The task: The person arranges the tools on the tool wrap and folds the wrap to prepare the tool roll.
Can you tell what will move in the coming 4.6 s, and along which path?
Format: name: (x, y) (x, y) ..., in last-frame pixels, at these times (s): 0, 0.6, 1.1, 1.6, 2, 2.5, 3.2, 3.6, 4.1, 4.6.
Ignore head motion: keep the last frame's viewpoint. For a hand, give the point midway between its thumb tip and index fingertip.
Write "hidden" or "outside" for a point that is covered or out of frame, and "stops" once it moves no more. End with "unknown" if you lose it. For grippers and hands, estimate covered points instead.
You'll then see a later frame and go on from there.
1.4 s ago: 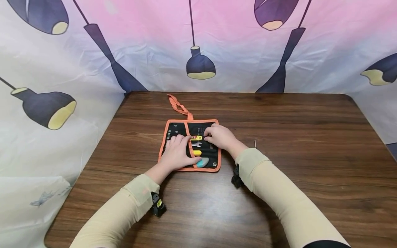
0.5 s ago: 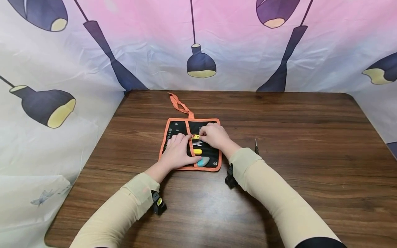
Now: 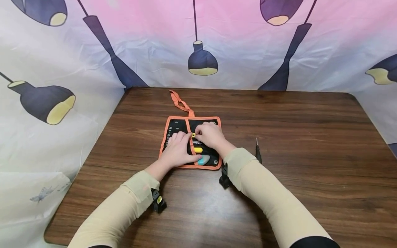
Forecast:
small black screwdriver: (258, 152) (258, 152) (258, 152) (258, 152) (258, 152) (266, 155) (267, 156) (266, 155) (265, 155) (261, 148)
right hand: (191, 136) (192, 135) (207, 129) (225, 131) (241, 136) (252, 147) (255, 151) stops

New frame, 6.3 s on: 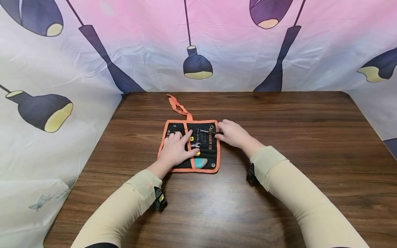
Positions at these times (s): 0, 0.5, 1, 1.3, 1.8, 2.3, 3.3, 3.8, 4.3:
small black screwdriver: (215, 133) (208, 134) (204, 133) (201, 134) (203, 133) (203, 132) (196, 133) (194, 132) (192, 132)
right hand: (212, 135) (206, 136) (201, 134) (197, 135) (203, 134) (203, 132) (195, 132) (192, 133) (191, 133)

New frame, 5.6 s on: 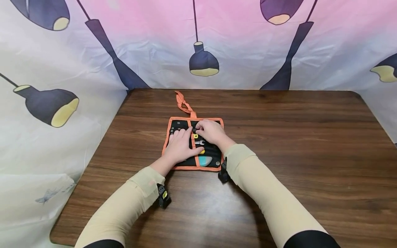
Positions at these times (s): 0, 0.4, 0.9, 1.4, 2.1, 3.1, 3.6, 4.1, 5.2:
black tool wrap with orange trim: (194, 143) (194, 144) (198, 145) (203, 146) (205, 146) (206, 146) (206, 146) (206, 142) (206, 139)
small black screwdriver: (195, 130) (195, 131) (200, 131) (205, 132) hidden hidden hidden hidden hidden
left hand: (192, 138) (193, 137) (197, 139) (202, 139) (202, 144) (190, 166) (187, 166) (186, 157) (187, 145)
right hand: (191, 131) (191, 131) (198, 132) (204, 133) (208, 140) (217, 163) (217, 166) (215, 162) (217, 146)

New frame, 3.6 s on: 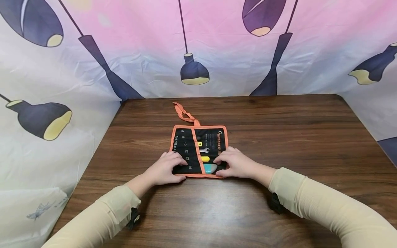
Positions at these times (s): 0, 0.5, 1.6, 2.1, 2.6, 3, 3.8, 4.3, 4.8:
black tool wrap with orange trim: (198, 152) (198, 148) (199, 145) stops
left hand: (181, 172) (179, 163) (180, 151) (180, 153) (181, 152) (181, 151) (183, 155) (183, 153) (183, 151)
right hand: (210, 170) (208, 166) (210, 151) (210, 149) (210, 148) (208, 151) stops

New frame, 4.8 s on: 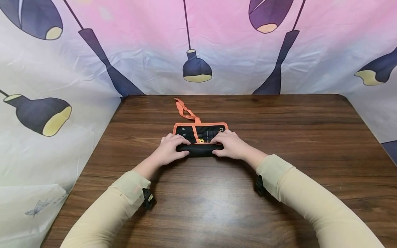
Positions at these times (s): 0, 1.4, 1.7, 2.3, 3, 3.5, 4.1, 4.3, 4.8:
left hand: (184, 149) (185, 146) (184, 149) (185, 146) (184, 143) (184, 139) (185, 136) stops
right hand: (207, 149) (204, 146) (204, 144) (204, 144) (206, 142) (203, 140) (203, 135) stops

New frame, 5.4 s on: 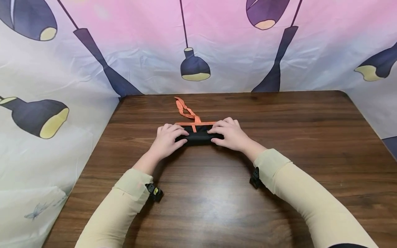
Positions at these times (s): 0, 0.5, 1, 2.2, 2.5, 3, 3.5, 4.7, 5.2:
left hand: (182, 138) (182, 134) (183, 138) (184, 138) (185, 136) (184, 136) (184, 134) (185, 130) (186, 130)
right hand: (205, 137) (205, 137) (204, 136) (204, 137) (203, 135) (203, 134) (203, 132) (206, 131) (206, 129)

